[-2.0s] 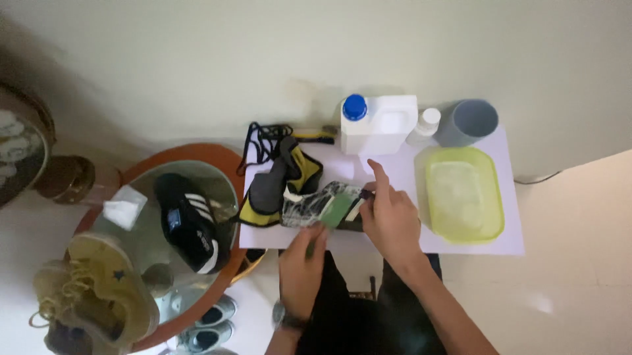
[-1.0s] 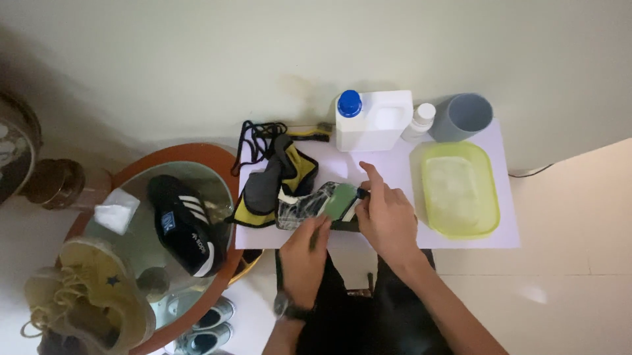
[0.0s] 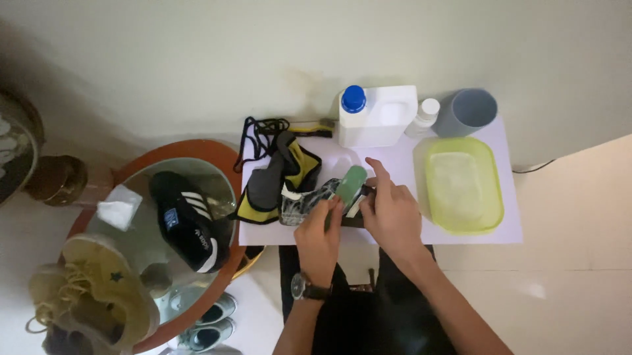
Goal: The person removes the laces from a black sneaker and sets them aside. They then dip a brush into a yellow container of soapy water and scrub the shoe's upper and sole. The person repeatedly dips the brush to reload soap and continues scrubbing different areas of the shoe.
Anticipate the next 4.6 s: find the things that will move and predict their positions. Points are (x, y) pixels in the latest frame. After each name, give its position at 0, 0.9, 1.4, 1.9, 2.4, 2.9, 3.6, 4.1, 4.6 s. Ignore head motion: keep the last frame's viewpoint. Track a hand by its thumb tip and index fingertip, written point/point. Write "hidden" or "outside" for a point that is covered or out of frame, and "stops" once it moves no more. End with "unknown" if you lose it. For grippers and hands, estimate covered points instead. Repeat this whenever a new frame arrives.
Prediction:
green scrub brush: (348, 188) (343, 195) (340, 187) (342, 192) (344, 187) (348, 190) (332, 224) (332, 225) (326, 230)
left hand: (342, 208)/(336, 207) (336, 211)/(335, 210) (332, 206)/(331, 203) (336, 208)/(334, 207) (340, 205)/(335, 207) (342, 210)/(341, 212) (329, 249)/(328, 244) (330, 248)/(325, 247) (321, 252)/(315, 254)

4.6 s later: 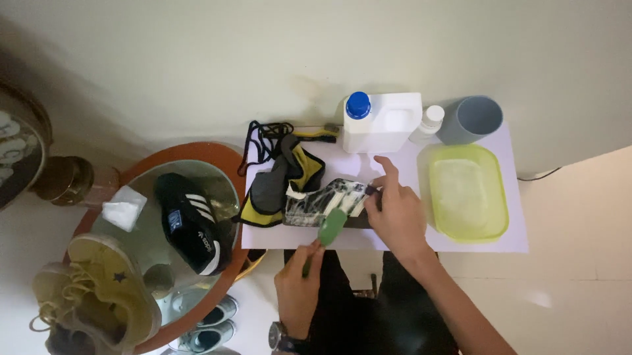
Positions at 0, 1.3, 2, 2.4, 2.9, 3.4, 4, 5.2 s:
green scrub brush: (329, 231) (345, 200) (329, 226) (336, 219) (339, 219) (332, 225) (330, 227) (340, 184)
left hand: (323, 253)/(317, 255) (343, 222)/(338, 221) (320, 244)/(319, 244) (329, 243)/(323, 239) (332, 244)/(326, 236) (325, 248)/(321, 245) (324, 248)/(318, 249) (336, 202)/(334, 200)

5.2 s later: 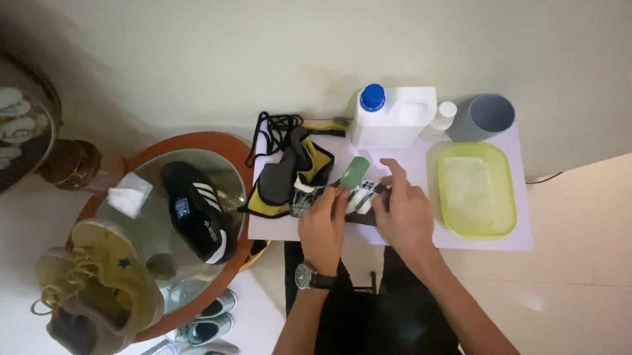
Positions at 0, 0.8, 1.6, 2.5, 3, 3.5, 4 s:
green scrub brush: (351, 178) (325, 219) (347, 199) (359, 191) (361, 185) (367, 187) (361, 190)
left hand: (346, 196)/(344, 194) (319, 242)/(312, 240) (343, 219)/(339, 215) (357, 216)/(351, 209) (356, 199)/(350, 199) (359, 205)/(354, 201) (356, 210)/(349, 204)

